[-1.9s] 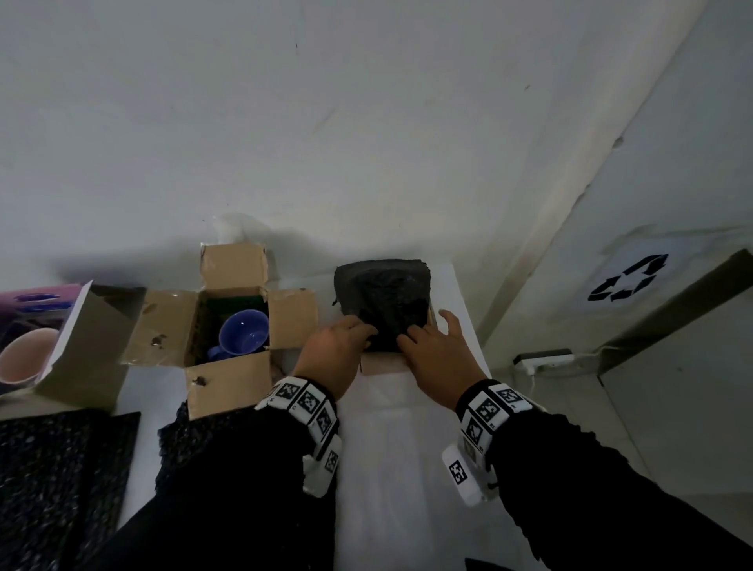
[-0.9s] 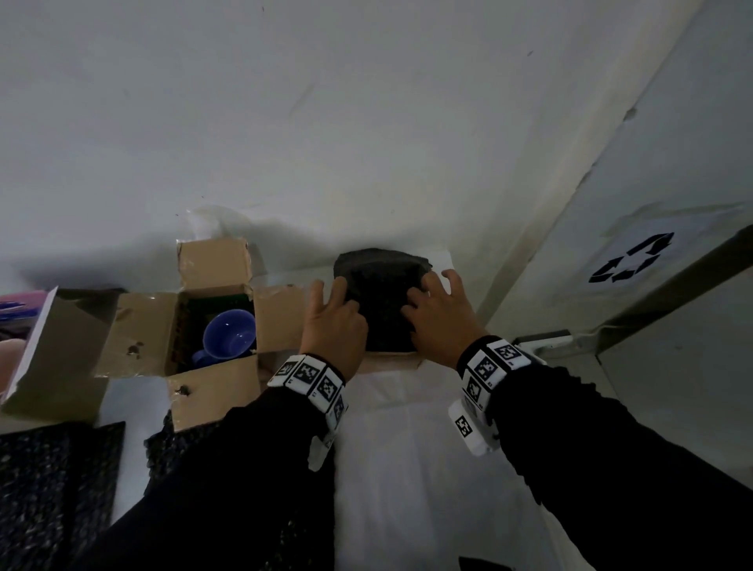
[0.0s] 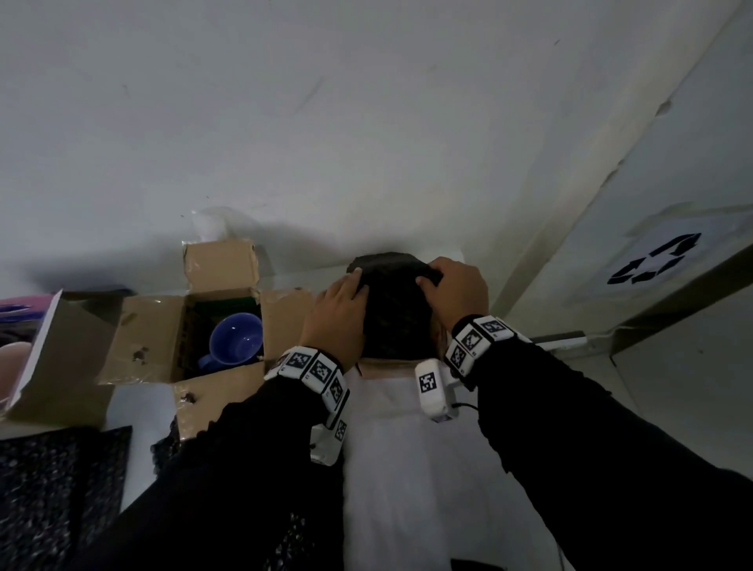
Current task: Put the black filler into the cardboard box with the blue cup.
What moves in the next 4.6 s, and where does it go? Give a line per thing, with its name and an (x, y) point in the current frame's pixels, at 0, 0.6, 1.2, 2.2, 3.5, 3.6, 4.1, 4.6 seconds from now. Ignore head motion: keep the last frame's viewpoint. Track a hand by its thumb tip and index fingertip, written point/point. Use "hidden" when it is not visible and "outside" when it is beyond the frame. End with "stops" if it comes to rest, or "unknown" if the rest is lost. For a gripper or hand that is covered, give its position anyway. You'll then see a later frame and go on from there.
black foam filler sheet: (394, 304) (394, 297) (386, 313) (390, 319) (394, 325) (394, 327) (391, 337) (390, 331)
left hand: (365, 323)/(368, 277) (370, 331)/(384, 282) (373, 339)/(369, 303) (374, 342)/(366, 299) (363, 381)/(373, 376) (362, 384)/(374, 382) (372, 342)/(366, 314) (370, 337)/(371, 308)
right hand: (419, 276)/(426, 272) (413, 312)/(405, 294) (401, 310)/(401, 302) (418, 319)/(422, 313) (427, 375)/(418, 372) (431, 379)/(421, 377) (432, 340)/(435, 331) (417, 324)/(416, 313)

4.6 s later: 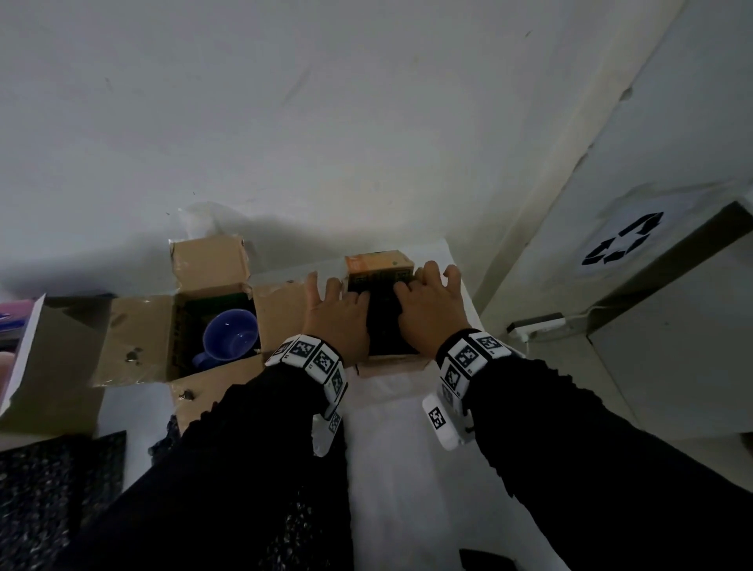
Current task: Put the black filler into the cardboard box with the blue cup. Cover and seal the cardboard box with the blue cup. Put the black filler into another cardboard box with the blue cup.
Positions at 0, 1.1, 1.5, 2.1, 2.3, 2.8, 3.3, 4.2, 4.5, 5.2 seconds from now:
small cardboard box with lid: (385, 311) (388, 321) (391, 351) (390, 338) (389, 337) (396, 339) (397, 331) (395, 323) stops
black foam filler sheet: (384, 317) (387, 344) (387, 344) hidden hidden hidden hidden hidden hidden hidden
left hand: (364, 324)/(363, 297) (345, 326)/(345, 301) (351, 333)/(357, 320) (361, 394)/(376, 365) (360, 396)/(380, 373) (374, 395)/(372, 370) (392, 386)/(373, 360) (382, 386)/(371, 351) (379, 386)/(372, 352) (221, 494)/(222, 485)
right hand: (409, 309)/(407, 299) (406, 275)/(402, 273) (445, 313)/(420, 332) (424, 379)/(423, 373) (412, 350)/(424, 368) (408, 384)/(441, 392) (416, 379)/(455, 389) (412, 368)/(450, 338) (416, 367)/(452, 337) (252, 525)/(266, 497)

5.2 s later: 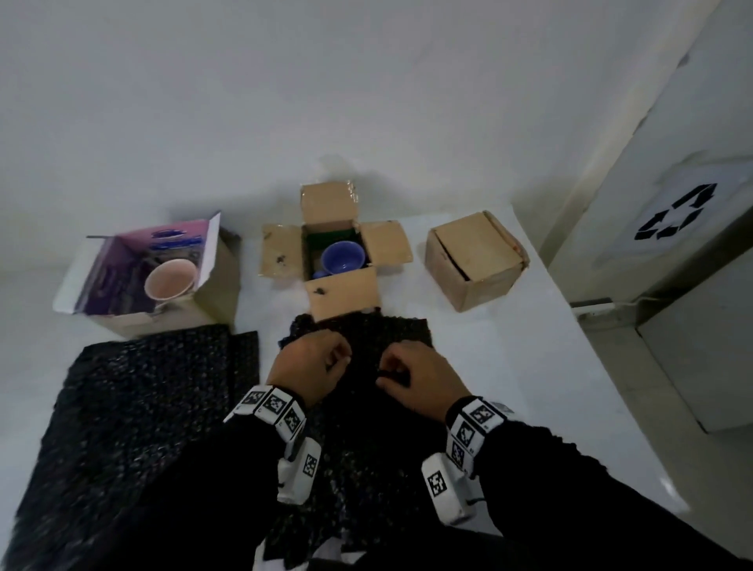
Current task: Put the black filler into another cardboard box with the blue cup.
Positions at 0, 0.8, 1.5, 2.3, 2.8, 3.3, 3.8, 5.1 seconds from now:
black bubble wrap filler piece: (371, 359) (371, 357) (405, 350) (387, 311) (379, 221) (349, 229) (365, 217) (334, 236)
left hand: (349, 360)/(349, 354) (327, 357)/(320, 356) (368, 442)/(367, 392) (297, 298)/(311, 278) (306, 250)/(313, 229) (318, 262)/(314, 256) (332, 248)/(328, 243) (328, 238)/(328, 226)
right hand: (375, 382)/(383, 366) (415, 320)/(405, 317) (437, 343)/(425, 318) (408, 280)/(402, 266) (396, 229)/(401, 191) (363, 242)/(364, 216) (370, 224)/(379, 200) (344, 234)/(337, 221)

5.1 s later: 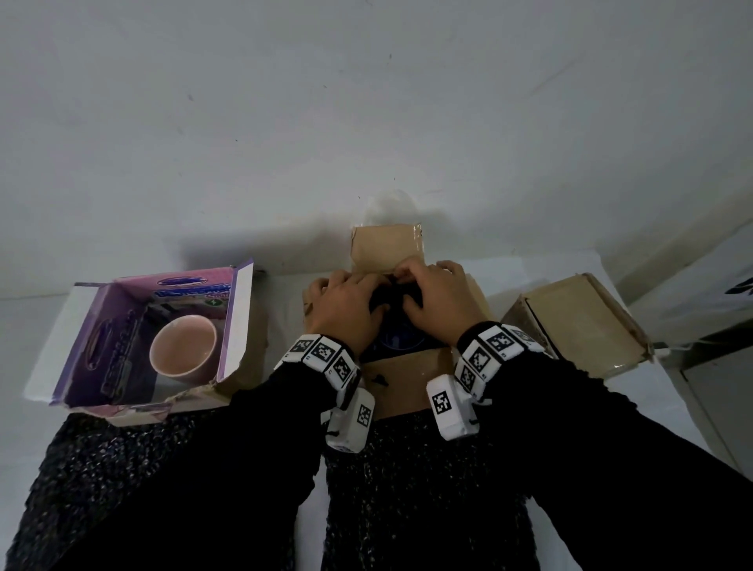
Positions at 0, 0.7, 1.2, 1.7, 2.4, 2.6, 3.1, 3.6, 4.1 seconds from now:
black bubble wrap filler piece: hidden hidden hidden hidden (431, 488) (445, 486) (427, 470) (435, 400) (405, 322)
left hand: (387, 300)/(386, 282) (378, 304)/(374, 308) (385, 312)/(376, 317) (411, 356)/(400, 301) (440, 558)/(400, 452) (422, 529)/(412, 508) (398, 497)/(399, 454) (396, 398)/(392, 396) (364, 338)/(380, 328)
right hand: (406, 294)/(398, 277) (418, 304)/(415, 301) (415, 316)/(424, 303) (437, 354)/(436, 342) (449, 505)/(482, 508) (466, 483)/(500, 486) (450, 481)/(449, 450) (440, 431)/(446, 411) (445, 315)/(430, 308)

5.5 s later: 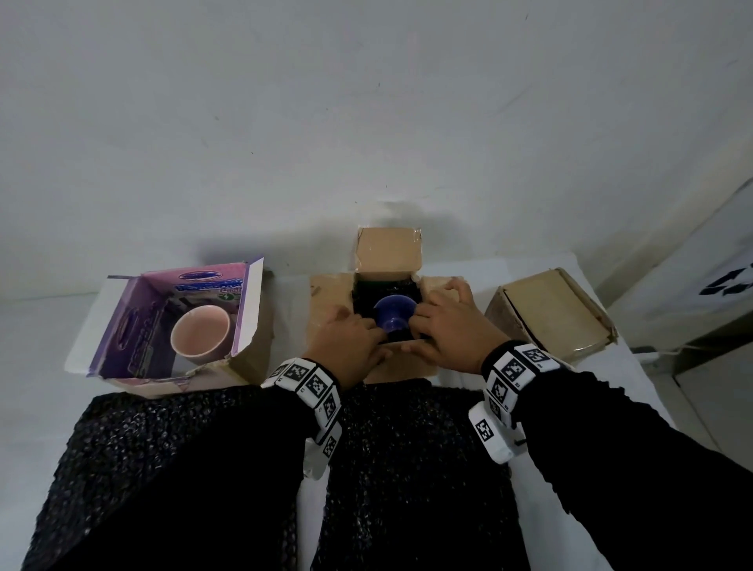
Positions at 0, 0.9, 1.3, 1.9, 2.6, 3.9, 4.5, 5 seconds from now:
black bubble wrap filler piece: (412, 447) (412, 447) (412, 447) (412, 447) (438, 392) (407, 309) (374, 317) (367, 309)
left hand: (387, 348)/(379, 339) (401, 348)/(365, 331) (399, 352)/(369, 327) (381, 393)/(381, 359) (396, 433)/(398, 419) (366, 302)/(372, 287) (358, 297)/(361, 297) (354, 306)/(368, 281)
right hand: (403, 343)/(423, 338) (400, 349)/(406, 340) (404, 351)/(408, 342) (413, 427)/(427, 396) (478, 394)/(474, 344) (443, 317)/(448, 310) (371, 332)/(369, 322) (361, 327)/(364, 325)

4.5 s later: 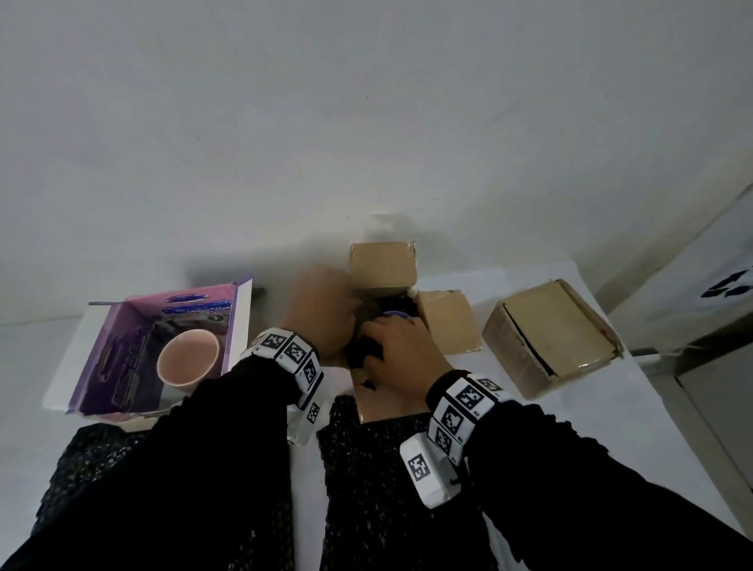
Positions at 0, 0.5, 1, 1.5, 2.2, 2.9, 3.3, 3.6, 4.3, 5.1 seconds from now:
black bubble wrap filler piece: (369, 336) (362, 327) (367, 332) (374, 345) (376, 348) (368, 327) (372, 326) (368, 322) (372, 312) (372, 312)
left hand: (353, 317)/(355, 316) (349, 326)/(363, 299) (348, 324)/(348, 306) (365, 359)/(368, 352) (378, 394)/(390, 369) (349, 369)/(350, 347) (374, 392)/(365, 348) (376, 387)/(362, 348) (389, 381)/(368, 351) (387, 376)/(375, 347)
right hand: (366, 355)/(365, 343) (356, 349)/(360, 345) (370, 351)/(379, 323) (379, 356)/(380, 365) (401, 401)/(404, 382) (381, 343)/(390, 353) (376, 333)/(366, 313) (377, 320)/(369, 309) (400, 311)/(393, 297) (400, 338)/(398, 317)

